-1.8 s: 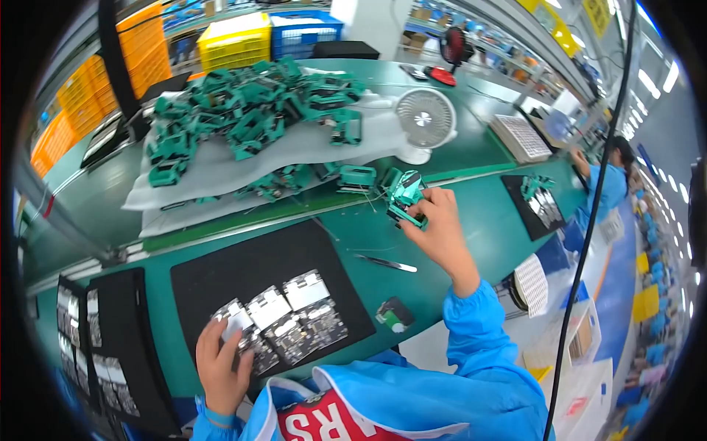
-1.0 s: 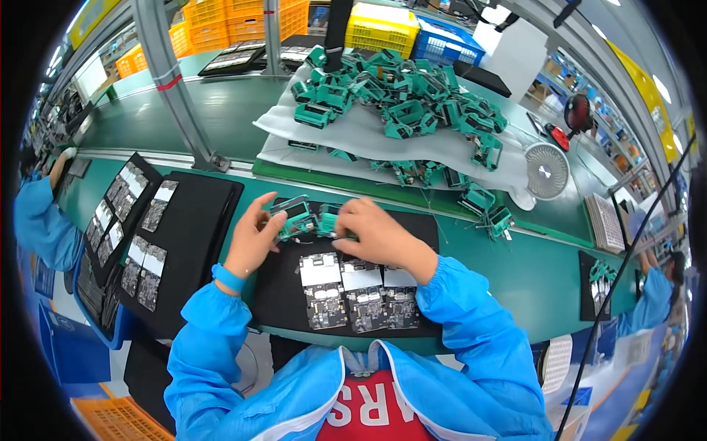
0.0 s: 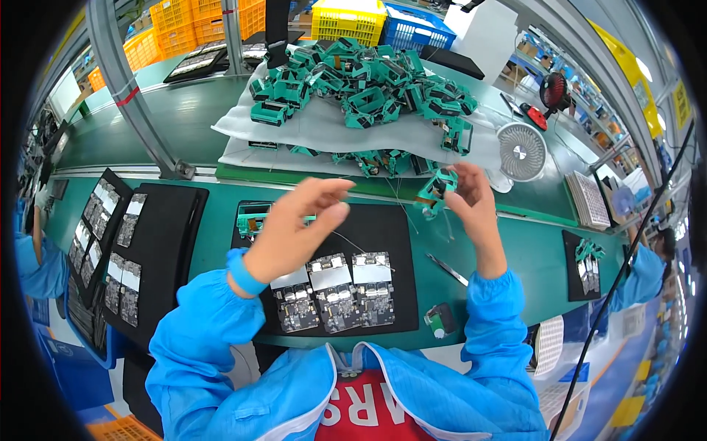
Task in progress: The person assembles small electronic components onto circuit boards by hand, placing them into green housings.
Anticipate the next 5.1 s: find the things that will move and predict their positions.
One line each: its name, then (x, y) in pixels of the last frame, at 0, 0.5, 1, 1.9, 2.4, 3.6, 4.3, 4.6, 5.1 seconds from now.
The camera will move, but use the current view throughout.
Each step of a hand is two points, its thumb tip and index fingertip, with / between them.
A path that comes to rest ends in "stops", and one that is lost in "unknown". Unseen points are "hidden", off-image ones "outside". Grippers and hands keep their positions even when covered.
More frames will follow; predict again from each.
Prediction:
green plastic housing: (299, 221) (299, 221) (299, 221) (299, 221) (299, 221) (299, 221) (299, 221) (299, 221) (317, 224)
green plastic housing: (437, 190) (377, 221) (366, 227) (369, 230) (376, 231) (380, 236) (386, 230) (375, 230) (375, 230)
small black and green tool: (441, 320) (441, 320) (439, 320) (397, 310) (396, 309) (376, 264) (399, 266) (393, 263) (368, 284)
left hand: (342, 212)/(349, 185) (384, 241)/(374, 199) (368, 247)/(365, 205) (369, 254)/(369, 209) (371, 255)/(379, 209) (363, 262)/(385, 221) (385, 258)/(385, 208) (317, 222)/(316, 188) (316, 242)/(317, 205)
right hand: (444, 195)/(453, 163) (419, 254)/(425, 220) (436, 331)/(441, 314) (388, 315)/(389, 297) (389, 316)/(388, 294) (387, 272)/(381, 261) (402, 272)/(398, 262) (396, 269)/(394, 256) (364, 293)/(360, 279)

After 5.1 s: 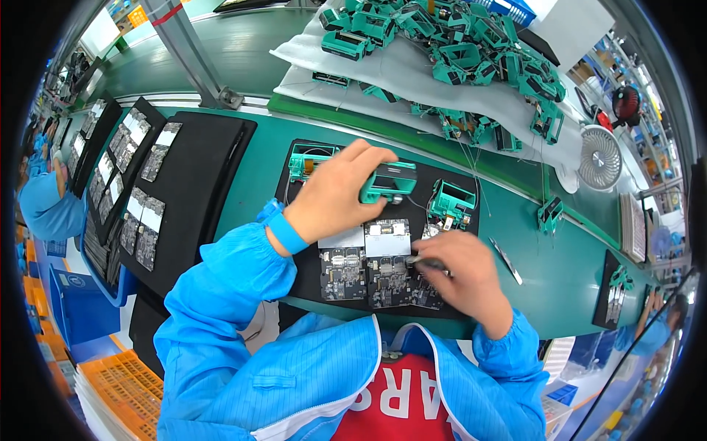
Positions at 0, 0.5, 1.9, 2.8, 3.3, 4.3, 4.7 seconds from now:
green plastic housing: (310, 162) (310, 162) (310, 162) (310, 162) (310, 162) (318, 167) (319, 196)
green plastic housing: (390, 182) (396, 195) (397, 198) (403, 201) (404, 198) (390, 203) (390, 203)
small black and green tool: (432, 263) (409, 271) hidden (393, 234) (390, 230) (355, 312) (354, 308)
left hand: (381, 202)/(392, 159) (389, 218)/(396, 170) (388, 219)/(399, 174) (381, 220)/(408, 178) (374, 226)/(406, 179) (324, 187)/(315, 146) (329, 226)/(315, 173)
right hand: (423, 270)/(425, 255) (402, 276)/(406, 264) unknown

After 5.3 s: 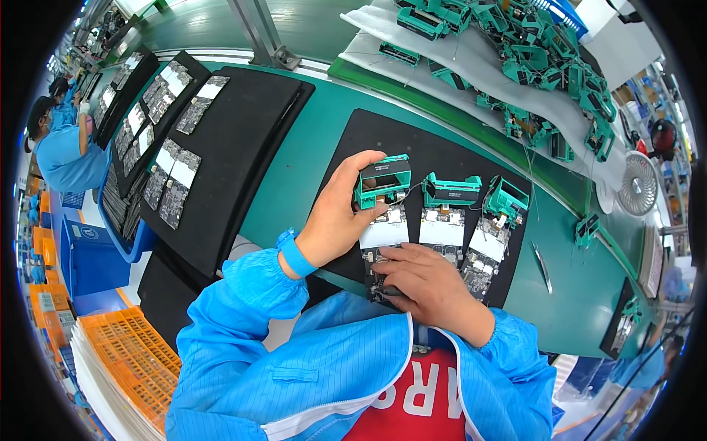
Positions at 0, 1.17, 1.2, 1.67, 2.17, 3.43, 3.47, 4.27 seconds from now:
green plastic housing: (383, 182) (387, 186) (388, 186) (385, 183) (374, 164) (575, 260) (579, 264) (600, 270)
green plastic housing: (451, 191) (451, 191) (451, 191) (451, 191) (451, 191) (610, 291) (611, 294) (621, 290)
green plastic housing: (506, 201) (506, 201) (506, 201) (506, 201) (506, 201) (622, 292) (622, 295) (628, 292)
black foam mat: (420, 218) (420, 218) (420, 218) (420, 218) (420, 218) (576, 297) (579, 298) (603, 300)
circuit board with white label: (384, 249) (379, 247) (379, 247) (379, 247) (379, 247) (588, 331) (590, 333) (610, 316)
circuit board with white label: (441, 241) (441, 241) (441, 241) (441, 241) (441, 241) (599, 334) (601, 335) (616, 321)
circuit board with white label: (484, 257) (484, 257) (484, 257) (484, 257) (484, 257) (614, 339) (614, 340) (626, 327)
small black and green tool: (391, 291) (381, 225) (382, 226) (426, 241) (531, 281) (530, 286) stops
left hand: (381, 209)/(379, 155) (376, 209)/(392, 163) (376, 208)/(392, 162) (379, 208)/(385, 152) (370, 181)/(355, 132) (468, 274)/(486, 227) (466, 273)/(485, 234) (436, 270)/(451, 260)
right hand: (392, 300)/(387, 285) (397, 231)/(392, 218) (397, 231)/(392, 217) (430, 244)/(429, 227) (521, 295)/(533, 276) (583, 346)/(584, 330) (587, 347)/(588, 332) (562, 297)/(583, 293)

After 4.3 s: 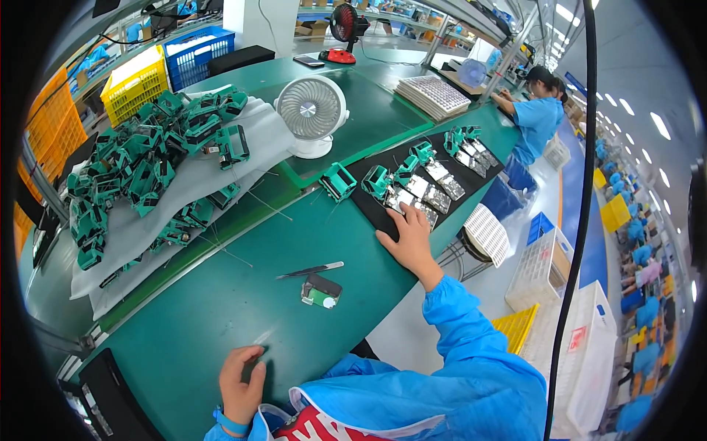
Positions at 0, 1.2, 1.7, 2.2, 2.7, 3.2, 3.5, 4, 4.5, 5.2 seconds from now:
green plastic housing: (378, 182) (413, 166) (389, 178) (390, 176) (441, 152) (439, 152) (441, 150) (446, 146) stops
green plastic housing: (407, 168) (433, 151) (417, 162) (414, 159) (457, 142) (455, 140) (454, 143) (451, 153) hidden hidden
green plastic housing: (423, 152) (445, 137) (428, 150) (422, 147) (462, 130) (469, 127) (465, 130) (457, 136) stops
green plastic housing: (338, 182) (379, 161) (354, 174) (327, 192) (327, 192) (327, 192) (327, 192) (310, 187) hidden hidden
black foam mat: (407, 192) (432, 170) (415, 185) (411, 182) (456, 157) stops
circuit board with white label: (409, 207) (430, 184) (415, 205) (411, 202) (461, 172) (452, 167) (457, 167) (466, 167) stops
circuit board with white label: (428, 193) (451, 171) (435, 186) (433, 183) (473, 160) (466, 157) (466, 161) (467, 176) hidden hidden
circuit board with white label: (445, 180) (463, 159) (448, 174) (444, 172) (479, 151) (478, 143) (477, 147) (475, 158) stops
black foam mat: (116, 397) (116, 397) (116, 397) (116, 397) (116, 397) (116, 397) (116, 397) (116, 397) (116, 397) (137, 430)
left hand: (259, 367)/(256, 352) (258, 373)/(255, 361) (266, 375)/(263, 360) (269, 378)/(266, 363) (262, 372)/(263, 363) (278, 369)/(274, 356) (290, 372)/(284, 358) (256, 440)/(244, 433) outside outside
right hand: (381, 236)/(390, 209) (418, 206)/(422, 196) (402, 215)/(404, 213) (405, 212)/(406, 210) (448, 182)/(448, 182) (465, 177)/(464, 177) (404, 180)/(403, 166) (317, 194)/(300, 173) (190, 109)/(174, 85) (106, 367)/(99, 365)

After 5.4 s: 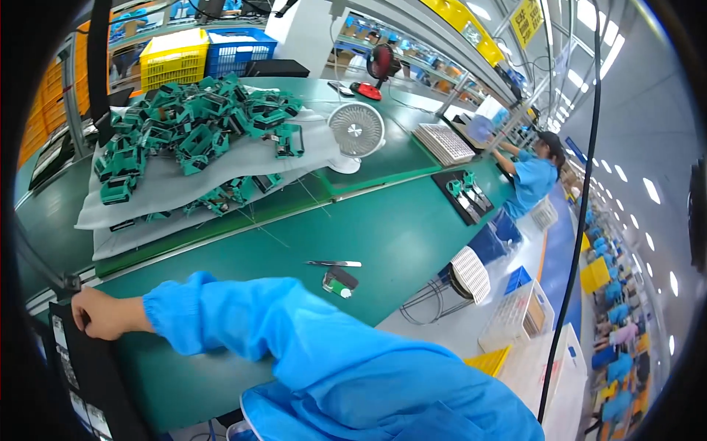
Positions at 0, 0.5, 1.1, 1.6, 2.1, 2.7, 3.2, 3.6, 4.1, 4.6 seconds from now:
metal tweezers: (334, 263) (334, 263) (334, 263) (334, 263) (339, 259) (345, 256) (341, 258) (291, 295) (284, 298) (284, 291)
black foam mat: (94, 369) (209, 324) (231, 317) (231, 317) (225, 318) stops
circuit board with white label: (61, 336) (219, 268) (231, 271) (274, 303) (275, 310) stops
circuit board with white label: hidden (170, 342) (198, 318) (205, 326) (231, 328) (238, 327) (240, 328) (236, 322) stops
circuit board with white label: hidden (149, 301) (181, 282) (175, 307) (204, 330) (212, 341) stops
right hand: (94, 331)/(88, 325) (296, 329)/(283, 308) (238, 291)/(227, 262) (286, 350)/(272, 335) (316, 287)/(307, 271) (344, 260)/(346, 250) (333, 261)/(336, 258) (297, 303)/(299, 296) (292, 306)/(285, 294) (288, 298)/(287, 290)

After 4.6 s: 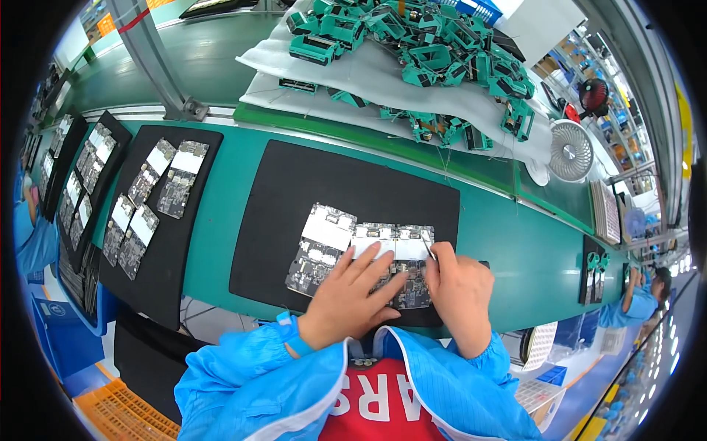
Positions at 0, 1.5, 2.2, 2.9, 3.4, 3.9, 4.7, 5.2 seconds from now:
metal tweezers: (431, 252) (335, 241) (419, 237) (488, 233) hidden hidden hidden hidden
green plastic housing: (314, 49) (314, 49) (314, 49) (314, 49) (319, 57) (284, 181) (279, 167) (279, 167)
green plastic housing: (429, 65) (429, 65) (429, 65) (429, 65) (427, 73) (397, 179) (365, 182) hidden
green plastic housing: hidden hidden hidden (469, 62) (469, 62) (469, 62) (422, 76) (409, 190)
left hand: (392, 314)/(402, 278) (351, 306)/(339, 269) (345, 304)/(339, 269) (311, 102)/(309, 59) (321, 75)/(311, 63) (303, 142)/(299, 150) (367, 200)/(374, 159) (375, 180)/(382, 149)
right hand: (429, 261)/(435, 253) (346, 253)/(348, 242) (344, 263)/(333, 237) (470, 158)/(471, 147) (419, 70)/(428, 71) (377, 178)/(386, 173) (416, 99)/(424, 85) (432, 174)/(426, 178)

